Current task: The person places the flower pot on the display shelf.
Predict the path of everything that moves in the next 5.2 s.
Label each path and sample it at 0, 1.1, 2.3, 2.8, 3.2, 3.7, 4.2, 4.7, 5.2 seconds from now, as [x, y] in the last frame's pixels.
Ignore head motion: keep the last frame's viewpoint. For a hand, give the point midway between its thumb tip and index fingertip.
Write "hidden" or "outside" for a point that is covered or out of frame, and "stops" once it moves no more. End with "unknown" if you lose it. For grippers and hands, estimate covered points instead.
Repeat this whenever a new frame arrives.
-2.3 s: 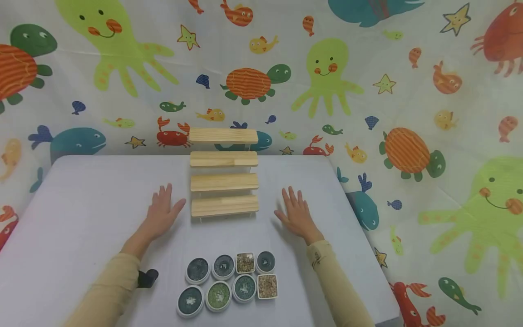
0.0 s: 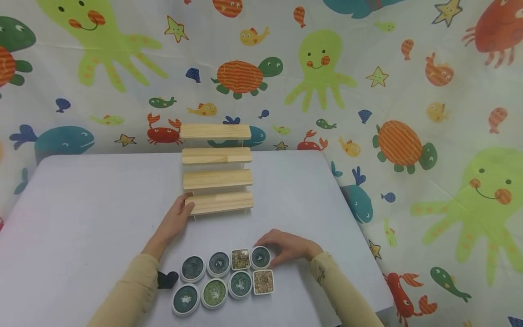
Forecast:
small round white pot with dark green filling: [261, 257] [252, 186] [222, 141] [215, 133] [214, 128] [210, 126] [209, 125] stops
right hand: [257, 259] [248, 189] [219, 144] [212, 136] [208, 132] [204, 131] stops

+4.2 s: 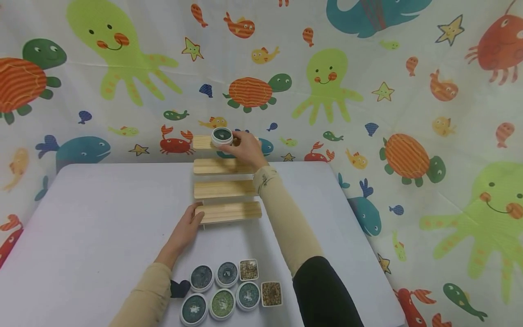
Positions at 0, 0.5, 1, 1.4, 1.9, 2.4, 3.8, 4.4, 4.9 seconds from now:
right hand: [217, 143] [215, 143] [214, 144] [216, 139] [231, 142] [245, 160] [247, 256] [248, 267] [246, 272]

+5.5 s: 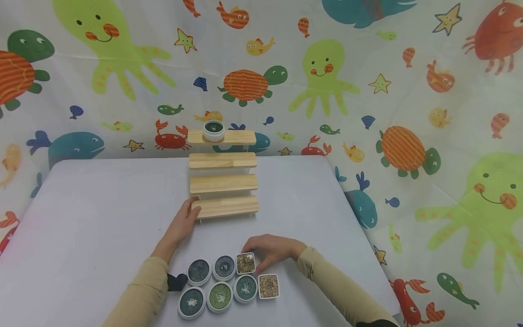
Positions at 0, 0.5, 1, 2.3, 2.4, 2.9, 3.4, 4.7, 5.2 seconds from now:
small square white pot with pebbles: [245, 263] [246, 246] [249, 202] [245, 133] [244, 132] [241, 131] stops
right hand: [243, 267] [243, 250] [246, 204] [242, 137] [241, 136] [237, 134] [235, 133] [247, 137] [244, 162]

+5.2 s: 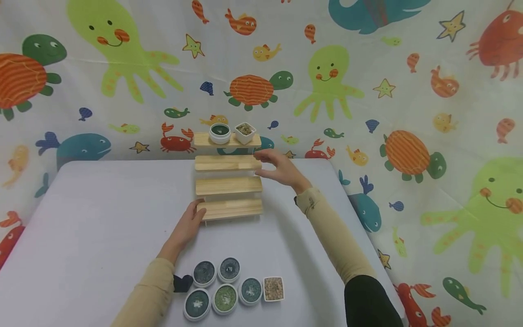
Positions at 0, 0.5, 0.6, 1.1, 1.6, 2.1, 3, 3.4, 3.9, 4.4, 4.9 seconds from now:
round white pot with blue-gray filling: [229, 269] [229, 269] [229, 269] [229, 269] [229, 269] [229, 269] [230, 269] [230, 266] [232, 253] [234, 222] [242, 185]
right hand: [250, 164] [244, 198] [242, 203] [235, 231] [231, 255] [229, 265] [228, 269] [228, 268] [229, 253] [232, 222] [240, 185]

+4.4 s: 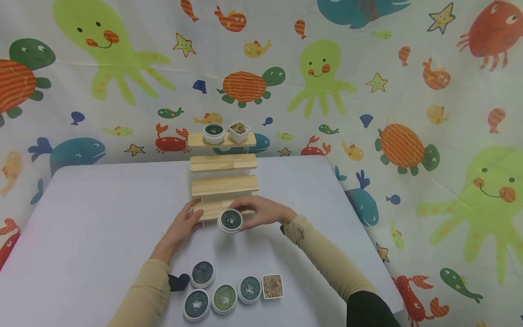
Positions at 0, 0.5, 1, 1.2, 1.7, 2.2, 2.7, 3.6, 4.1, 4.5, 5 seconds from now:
round white pot with blue-gray filling: [230, 221] [238, 183] [247, 159] [245, 157] stops
right hand: [228, 221] [235, 184] [245, 162] [244, 158] [243, 156] [242, 156] [242, 156] [242, 157] [254, 162] [250, 179] [230, 210]

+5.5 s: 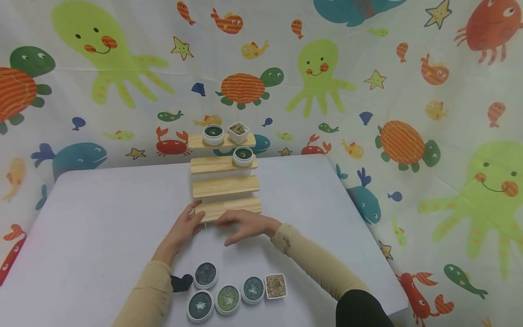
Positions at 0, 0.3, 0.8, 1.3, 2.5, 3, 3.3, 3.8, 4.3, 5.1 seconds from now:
round white pot with dark teal filling: [205, 274] [205, 274] [205, 274] [205, 274] [206, 275] [206, 275] [207, 270] [207, 242] [206, 218] [207, 190]
right hand: [215, 235] [212, 241] [208, 256] [205, 264] [204, 273] [203, 275] [205, 271] [205, 244] [203, 220] [203, 193]

